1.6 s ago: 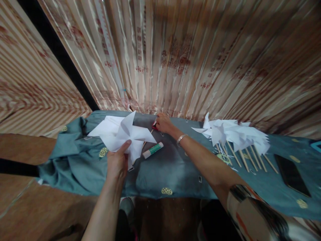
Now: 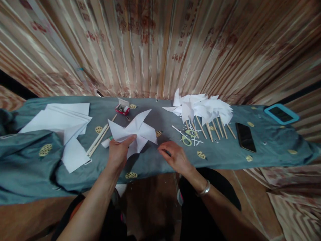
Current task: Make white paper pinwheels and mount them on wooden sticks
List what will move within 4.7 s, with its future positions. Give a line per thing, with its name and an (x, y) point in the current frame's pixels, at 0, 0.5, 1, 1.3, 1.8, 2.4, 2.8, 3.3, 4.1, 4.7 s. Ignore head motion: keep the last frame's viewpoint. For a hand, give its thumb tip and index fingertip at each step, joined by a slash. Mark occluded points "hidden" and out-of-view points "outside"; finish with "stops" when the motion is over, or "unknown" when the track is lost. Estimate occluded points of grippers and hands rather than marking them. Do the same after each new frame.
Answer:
white paper pinwheel: (135, 134) (137, 135) (146, 138) (151, 140) (153, 144) stops
left hand: (137, 134)/(131, 131) (138, 136)/(133, 133) (149, 139)/(146, 136) (155, 142)/(152, 139) (157, 146)/(153, 142) (158, 146)/(154, 142) (157, 146)/(153, 143) (158, 148)/(154, 144) stops

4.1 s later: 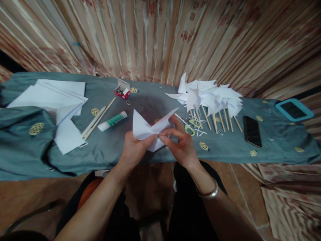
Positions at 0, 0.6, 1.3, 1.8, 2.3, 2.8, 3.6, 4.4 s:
white paper pinwheel: (154, 132) (154, 132) (154, 132) (154, 132) (154, 132) (145, 126) (149, 127) (154, 129)
left hand: (158, 136)/(155, 130) (158, 136)/(154, 131) (158, 136)/(155, 131) (158, 138)/(155, 131) (158, 137)/(154, 132) (148, 127)/(142, 122) (152, 129)/(148, 123) (158, 132)/(152, 126)
right hand: (161, 137)/(160, 137) (161, 137)/(159, 137) (161, 137)/(159, 137) (160, 138)/(159, 138) (160, 137)/(159, 137) (172, 134)/(170, 135) (161, 137)/(161, 139) (161, 134)/(165, 139)

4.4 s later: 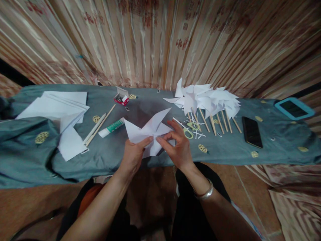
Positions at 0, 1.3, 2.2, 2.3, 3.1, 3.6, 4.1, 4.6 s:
white paper pinwheel: (151, 134) (151, 136) (128, 125) (130, 126) (139, 131) (150, 135) (132, 129) (135, 129)
left hand: (155, 137)/(150, 131) (155, 139)/(150, 132) (132, 127)/(124, 123) (133, 128)/(125, 125) (140, 132)/(134, 129) (153, 136)/(148, 135) (134, 130)/(127, 125) (137, 130)/(129, 127)
right hand: (158, 138)/(162, 143) (158, 137)/(162, 143) (177, 134)/(174, 133) (170, 141)/(167, 139) (164, 144)/(162, 147) (158, 141)/(156, 143) (170, 144)/(168, 146) (168, 143)/(166, 146)

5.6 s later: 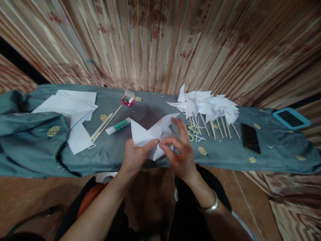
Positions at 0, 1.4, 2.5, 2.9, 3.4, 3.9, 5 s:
white paper pinwheel: (155, 137) (153, 140) (150, 142) (149, 142) (150, 147) (154, 152) (156, 153)
small metal thumbtack: (160, 142) (158, 144) (155, 145) (153, 145) hidden hidden hidden
left hand: (159, 140)/(155, 137) (158, 143)/(152, 139) (156, 147)/(151, 141) (155, 147)/(150, 142) (156, 150)/(152, 144) (158, 153)/(155, 147) (158, 153)/(156, 149)
right hand: (163, 144)/(160, 146) (160, 145)/(159, 147) (156, 145)/(156, 147) (155, 146)/(155, 147) (156, 150)/(159, 131) (159, 154)/(159, 146) (157, 156)/(160, 151)

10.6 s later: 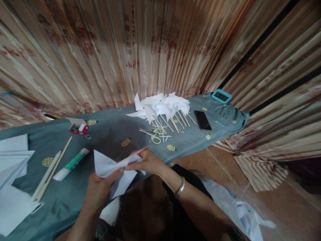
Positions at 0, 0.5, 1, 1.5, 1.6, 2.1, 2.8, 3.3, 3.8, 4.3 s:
white paper pinwheel: (119, 170) (114, 167) (111, 164) (109, 165) (109, 165) (111, 162) (120, 160) (121, 160) (124, 161) (125, 164)
wooden stick: (55, 168) (55, 168) (55, 168) (55, 168) (55, 168) (55, 168) (59, 165) (56, 161) (52, 158) (45, 170)
left hand: (124, 169)/(120, 165) (119, 165)/(116, 162) (113, 163)/(112, 160) (111, 165)/(111, 163) (111, 165)/(110, 163) (105, 164)/(108, 159) (65, 151)/(65, 152) (64, 146)/(64, 148) (57, 143)/(57, 142) (50, 151)/(47, 149)
right hand: (122, 172)/(128, 166) (117, 167)/(121, 164) (113, 163)/(115, 162) (111, 165)/(114, 164) (112, 165)/(114, 164) (114, 162)/(117, 159) (120, 159)/(123, 157) (122, 161)/(124, 158) (125, 161)/(127, 159) (127, 165)/(129, 161)

